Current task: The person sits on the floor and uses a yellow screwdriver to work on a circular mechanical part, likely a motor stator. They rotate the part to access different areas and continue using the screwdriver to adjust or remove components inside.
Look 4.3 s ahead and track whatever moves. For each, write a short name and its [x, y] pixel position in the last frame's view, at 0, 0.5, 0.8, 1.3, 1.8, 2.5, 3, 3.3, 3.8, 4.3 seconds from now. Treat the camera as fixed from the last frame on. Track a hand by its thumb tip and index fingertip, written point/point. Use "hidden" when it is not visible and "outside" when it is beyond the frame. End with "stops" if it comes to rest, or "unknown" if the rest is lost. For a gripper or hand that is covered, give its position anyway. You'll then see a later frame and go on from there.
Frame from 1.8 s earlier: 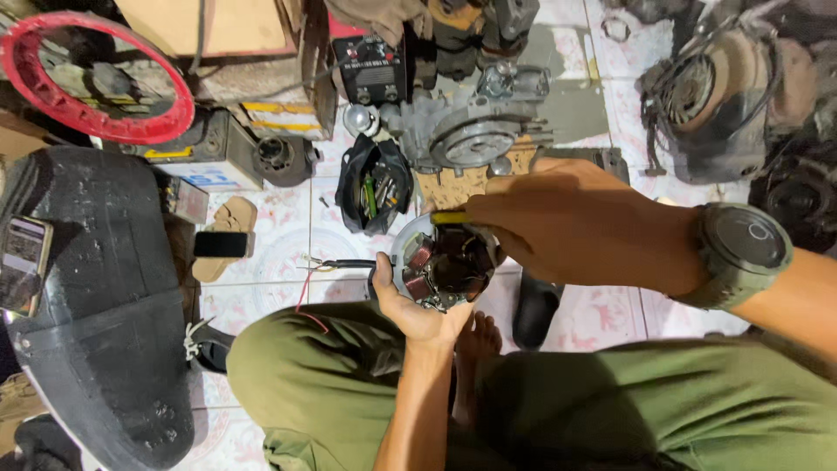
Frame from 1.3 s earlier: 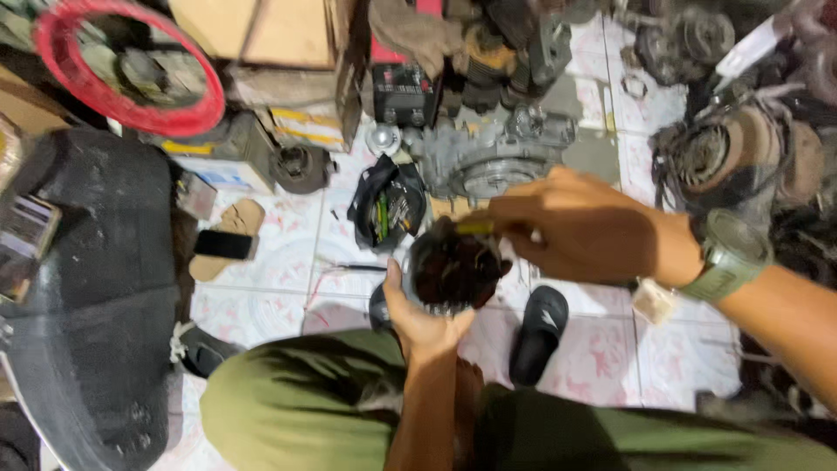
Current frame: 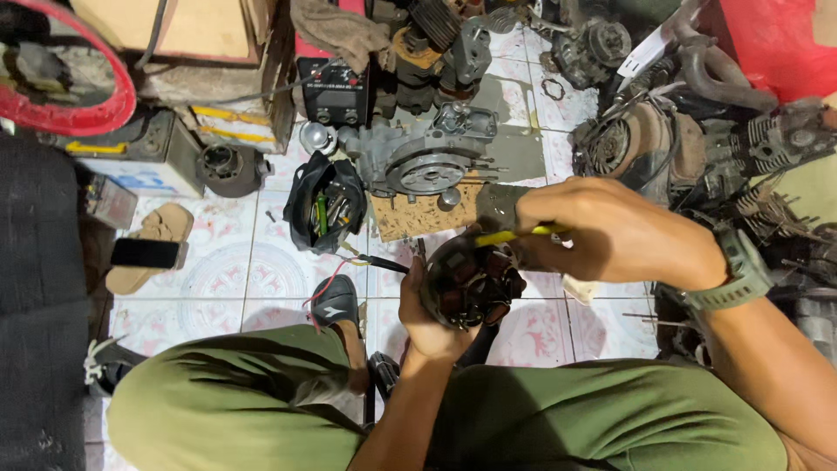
round stator plate with copper coils and wires: [472, 280] [457, 278] [469, 285] [470, 286] [474, 288] [473, 287] [462, 284] [454, 279] [444, 277] [440, 275]
yellow-handled brush tool: [515, 234] [483, 228] [494, 233] [476, 243] [485, 240] [479, 244] [492, 234] [482, 233] [492, 234] [479, 236]
left hand: [416, 265]/[476, 235] [406, 261]/[463, 235] [418, 267]/[481, 247] [425, 270]/[481, 254] [428, 270]/[480, 255] [426, 269]/[478, 258] [412, 265]/[471, 253] [402, 264]/[458, 239] [395, 264]/[440, 238] [385, 262]/[441, 238]
right hand: [523, 253]/[549, 255] [493, 241]/[498, 242] [508, 242]/[516, 248] [485, 252]/[496, 263] [499, 249]/[508, 259] [488, 256]/[499, 261] [502, 247]/[514, 253] [488, 239]/[512, 250] [511, 247]/[526, 263] [494, 247]/[514, 257]

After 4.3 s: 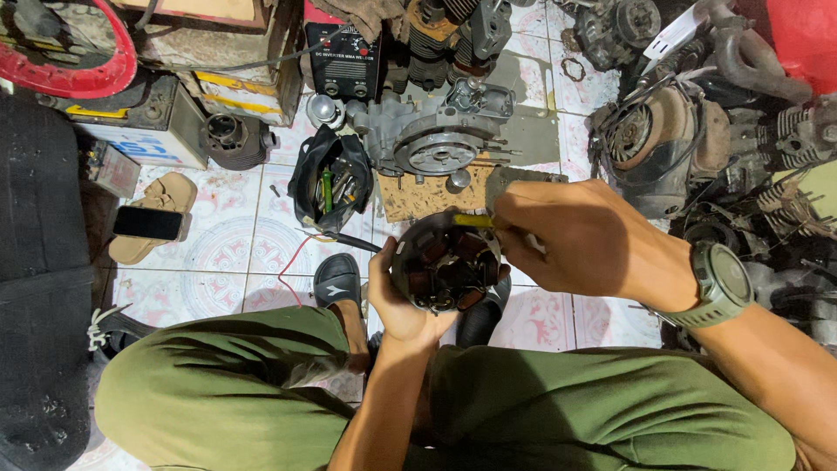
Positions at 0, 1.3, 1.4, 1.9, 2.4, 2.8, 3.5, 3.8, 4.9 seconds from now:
round stator plate with copper coils and wires: [446, 262] [428, 257] [424, 256] [410, 250] [407, 249] [408, 250] [405, 253] [410, 255] [414, 259]
yellow-handled brush tool: [489, 222] [478, 231] [480, 232] [495, 222] [472, 235] [475, 241] [479, 240] [468, 274] [471, 266]
left hand: [389, 246]/[448, 223] [377, 247]/[419, 211] [373, 246]/[417, 212] [345, 246]/[402, 212] [342, 244]/[398, 209] [344, 247]/[398, 211] [352, 237]/[416, 206] [356, 232]/[411, 202] [363, 231]/[419, 205]
right hand: [505, 234]/[526, 246] [492, 249]/[508, 254] [497, 249]/[513, 254] [505, 251]/[525, 251] [491, 251]/[489, 250] [494, 261]/[498, 260] [496, 232]/[491, 246] [482, 263]/[479, 273] [491, 252]/[498, 268]

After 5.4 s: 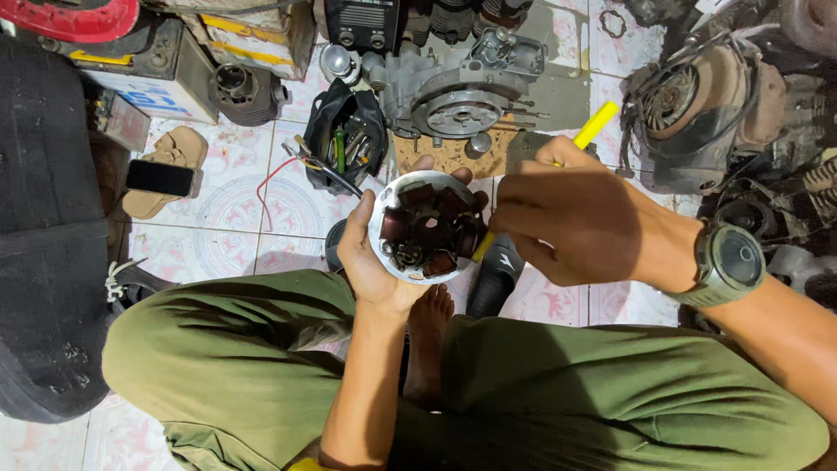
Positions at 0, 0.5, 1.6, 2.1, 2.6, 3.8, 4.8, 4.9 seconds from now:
round stator plate with copper coils and wires: [426, 226] [428, 224] [415, 221] [412, 219] [412, 220] [408, 224] [402, 223] [398, 222]
yellow-handled brush tool: [488, 239] [481, 250] [483, 245] [474, 244] [482, 238] [469, 253] [460, 261] [468, 255]
left hand: [370, 199]/[429, 169] [367, 203]/[426, 168] [348, 209]/[396, 164] [346, 214]/[389, 166] [347, 219]/[385, 170] [338, 226]/[369, 180] [337, 236]/[357, 184] [333, 235]/[353, 184]
right hand: [505, 224]/[507, 242] [492, 239]/[499, 247] [492, 248]/[507, 263] [488, 238]/[503, 264] [492, 237]/[516, 254] [484, 256]/[490, 259] [481, 276]/[489, 272] [495, 270]/[503, 273]

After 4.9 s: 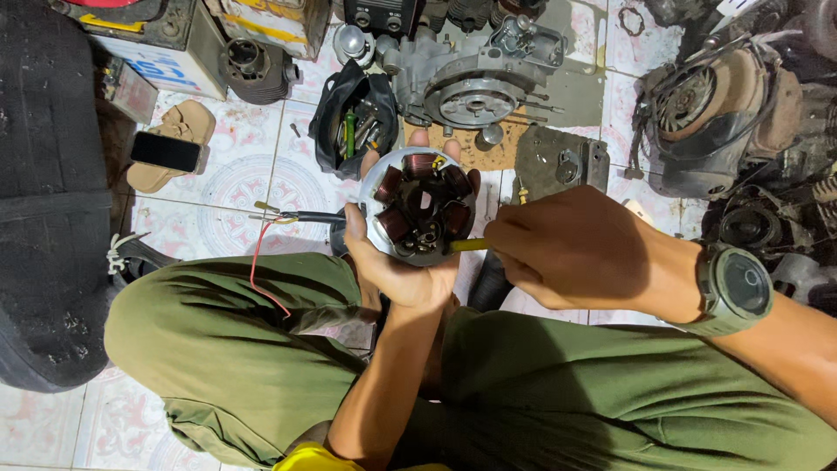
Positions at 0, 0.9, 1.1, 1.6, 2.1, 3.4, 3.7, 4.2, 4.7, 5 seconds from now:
round stator plate with copper coils and wires: [417, 205] [458, 192] [478, 196] [548, 175] [663, 124] [580, 214] [573, 188] [549, 11] [468, 44] [428, 48]
yellow-handled brush tool: [484, 243] [576, 201] [589, 220] [690, 206] [737, 204] [624, 278] [613, 259] [795, 24] [617, 28] [561, 12]
left hand: [350, 215]/[373, 164] [388, 200]/[427, 135] [413, 204]/[445, 148] [461, 151]/[522, 115] [555, 75]/[661, 11] [495, 186]/[571, 126] [502, 151]/[571, 93] outside outside/[457, 14] [377, 25]/[413, 38]
right hand: [511, 259]/[518, 263] [576, 224]/[589, 219] [588, 245]/[593, 242] [687, 233]/[681, 212] [722, 223]/[732, 207] [622, 300]/[623, 309] [612, 284]/[612, 287] [773, 51]/[789, 43] [594, 41]/[589, 47] [551, 27]/[548, 29]

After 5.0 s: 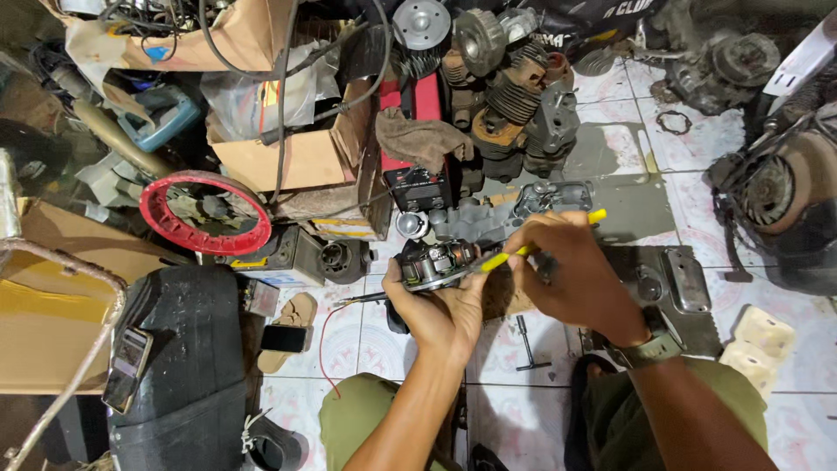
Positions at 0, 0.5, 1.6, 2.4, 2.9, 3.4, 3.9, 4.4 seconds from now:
round stator plate with copper coils and wires: [439, 266] [447, 256] [461, 254] [466, 267] [476, 257] stops
yellow-handled brush tool: [518, 253] [520, 253] [537, 253] [533, 263] [531, 263] [542, 261] stops
left hand: [394, 267]/[429, 256] [408, 256]/[433, 244] [427, 254]/[450, 239] [426, 266]/[451, 249] [452, 257]/[457, 242] [451, 271]/[455, 253] [439, 269]/[449, 241] [443, 269]/[442, 245]
right hand: [513, 265]/[510, 266] [505, 263]/[500, 265] [527, 267]/[531, 264] [537, 268]/[541, 273] [533, 264]/[542, 277] [549, 265]/[553, 263] [542, 274]/[550, 280] [547, 273]/[553, 279]

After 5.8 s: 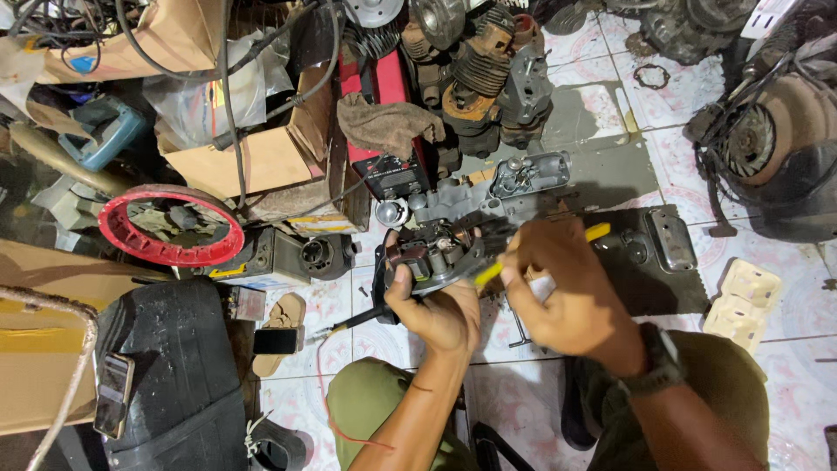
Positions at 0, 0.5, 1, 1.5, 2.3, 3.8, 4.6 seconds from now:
yellow-handled brush tool: [502, 267] [503, 264] [496, 276] [521, 247] [498, 270] stops
left hand: [402, 273]/[399, 236] [394, 273]/[395, 239] [405, 276]/[406, 240] [386, 271]/[408, 237] [391, 279]/[380, 243] [395, 272]/[394, 242] [396, 271]/[389, 242]
right hand: [510, 273]/[518, 285] [507, 272]/[514, 282] [506, 282]/[511, 294] [534, 254]/[532, 251] [501, 276]/[512, 286] [511, 273]/[518, 283] [506, 272]/[514, 281]

